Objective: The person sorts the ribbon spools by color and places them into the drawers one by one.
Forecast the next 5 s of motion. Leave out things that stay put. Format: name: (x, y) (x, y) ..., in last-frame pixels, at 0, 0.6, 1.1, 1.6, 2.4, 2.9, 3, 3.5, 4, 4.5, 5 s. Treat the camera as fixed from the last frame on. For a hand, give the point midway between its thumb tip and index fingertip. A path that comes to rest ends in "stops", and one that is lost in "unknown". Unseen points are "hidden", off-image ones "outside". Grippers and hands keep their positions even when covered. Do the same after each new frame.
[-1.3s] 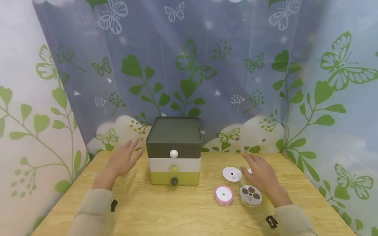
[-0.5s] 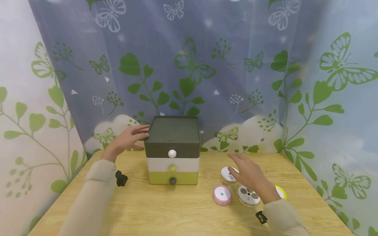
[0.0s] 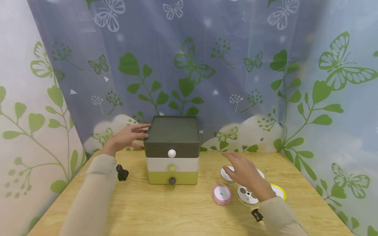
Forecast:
dark gray drawer with white knob: (172, 150) (172, 150) (172, 150) (172, 150) (172, 150) (171, 151) (171, 151) (171, 153) (171, 155) (171, 157) (171, 160)
right hand: (221, 158) (207, 158) (192, 158) (179, 155) (173, 154) (171, 152) (172, 152) (172, 155) (171, 157) (171, 161) (171, 164)

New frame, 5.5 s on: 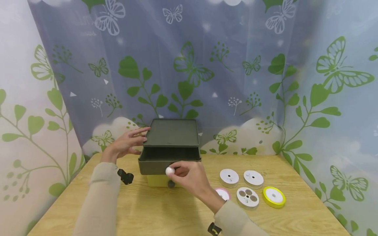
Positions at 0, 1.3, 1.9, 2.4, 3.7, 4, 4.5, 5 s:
dark gray drawer with white knob: (170, 164) (169, 172) (167, 177) stops
right hand: (170, 169) (168, 185) (166, 193) (167, 196) (214, 174) (214, 180) (216, 188) (215, 194)

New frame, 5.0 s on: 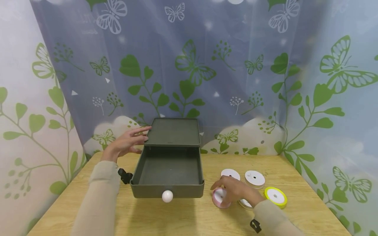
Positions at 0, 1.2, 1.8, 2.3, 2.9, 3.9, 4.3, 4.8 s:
pink ribbon spool: (221, 197) (224, 193) (225, 179) (223, 171) (215, 161) (193, 158) (185, 158) (175, 158)
right hand: (216, 194) (220, 191) (221, 180) (219, 172) (211, 162) (190, 161) (182, 160) (171, 159)

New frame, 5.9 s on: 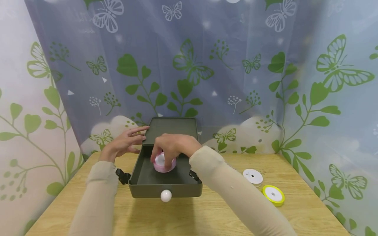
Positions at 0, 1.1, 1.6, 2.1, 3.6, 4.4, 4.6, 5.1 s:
right hand: (161, 164) (158, 168) (159, 169) (157, 162) (173, 180) (175, 194) (174, 199) (173, 202)

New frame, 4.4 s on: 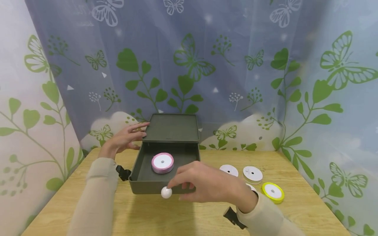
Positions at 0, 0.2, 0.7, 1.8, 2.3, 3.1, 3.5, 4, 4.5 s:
dark gray drawer with white knob: (167, 176) (167, 176) (167, 176) (167, 176) (167, 175) (168, 166) (169, 161) (169, 157) (170, 153)
right hand: (176, 191) (175, 197) (174, 199) (166, 190) (168, 188) (168, 172) (169, 167) (170, 161) (170, 156)

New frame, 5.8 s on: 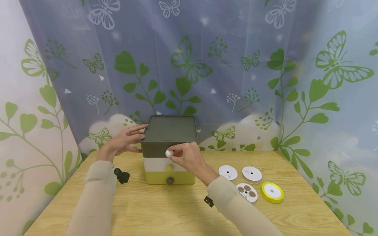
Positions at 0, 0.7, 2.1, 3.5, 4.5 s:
right hand: (170, 151) (172, 155) (169, 167) (170, 171) (169, 177)

